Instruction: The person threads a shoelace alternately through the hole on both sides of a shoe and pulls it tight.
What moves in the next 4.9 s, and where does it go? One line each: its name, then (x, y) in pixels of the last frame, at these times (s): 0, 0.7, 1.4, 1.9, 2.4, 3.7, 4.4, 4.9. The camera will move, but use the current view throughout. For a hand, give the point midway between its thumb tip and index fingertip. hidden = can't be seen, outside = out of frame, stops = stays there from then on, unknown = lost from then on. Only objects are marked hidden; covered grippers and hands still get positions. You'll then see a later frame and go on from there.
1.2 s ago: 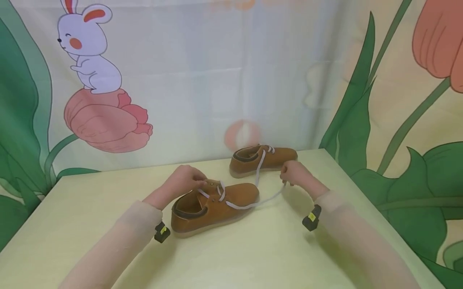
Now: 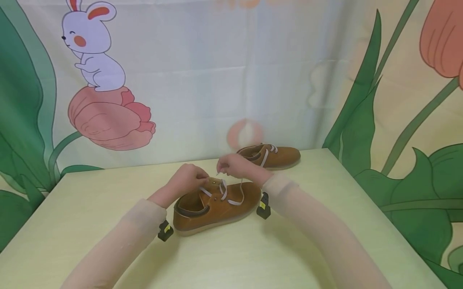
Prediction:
white shoelace: (228, 198) (225, 194) (225, 196) (223, 191) (220, 183) (223, 186) (198, 193) (204, 192)
left hand: (206, 177) (205, 177) (205, 176) (203, 177) (202, 177) (210, 194) (192, 184) (186, 187)
right hand: (217, 168) (213, 174) (211, 180) (207, 167) (212, 129) (228, 146) (199, 189) unknown

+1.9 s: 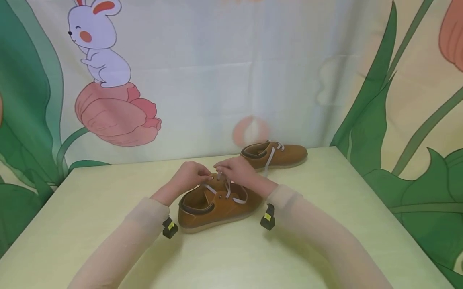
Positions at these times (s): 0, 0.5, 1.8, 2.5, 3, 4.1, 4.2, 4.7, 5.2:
white shoelace: (228, 189) (225, 181) (229, 184) (203, 191) (209, 190) (218, 188) (222, 186) (228, 188) (228, 194)
left hand: (208, 175) (208, 174) (215, 192) (197, 182) (191, 184) (191, 189) (192, 187) (205, 176) (208, 175)
right hand: (212, 165) (218, 127) (233, 144) (205, 187) unknown

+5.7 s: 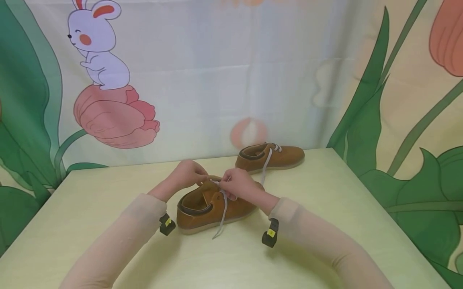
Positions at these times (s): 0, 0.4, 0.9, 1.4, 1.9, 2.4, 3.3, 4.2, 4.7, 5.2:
left hand: (205, 176) (205, 176) (202, 178) (203, 179) (204, 180) (202, 177) (211, 192) stops
right hand: (218, 182) (215, 181) (209, 176) (206, 166) (210, 139) (212, 143) (214, 219) (217, 183) (214, 187) (216, 188)

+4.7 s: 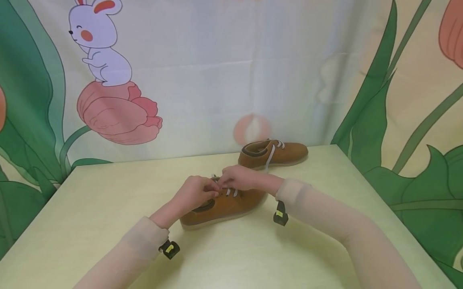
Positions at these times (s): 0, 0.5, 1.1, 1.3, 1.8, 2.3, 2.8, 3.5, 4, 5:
brown leather shoe: (224, 202) (223, 203) (223, 205) (223, 204) (223, 202) (223, 201) (223, 202) (223, 201) (248, 192) (274, 177)
white shoelace: (229, 191) (229, 192) (217, 182) (218, 183) (226, 186) (221, 192) (222, 189) (222, 189) (247, 181) (276, 166)
left hand: (215, 188) (215, 188) (214, 189) (214, 189) (213, 188) (208, 190) (192, 193) (191, 199) (216, 191) (247, 176)
right hand: (217, 183) (218, 185) (214, 186) (216, 183) (226, 168) (229, 241) (255, 203) (264, 209) (268, 200) (287, 189)

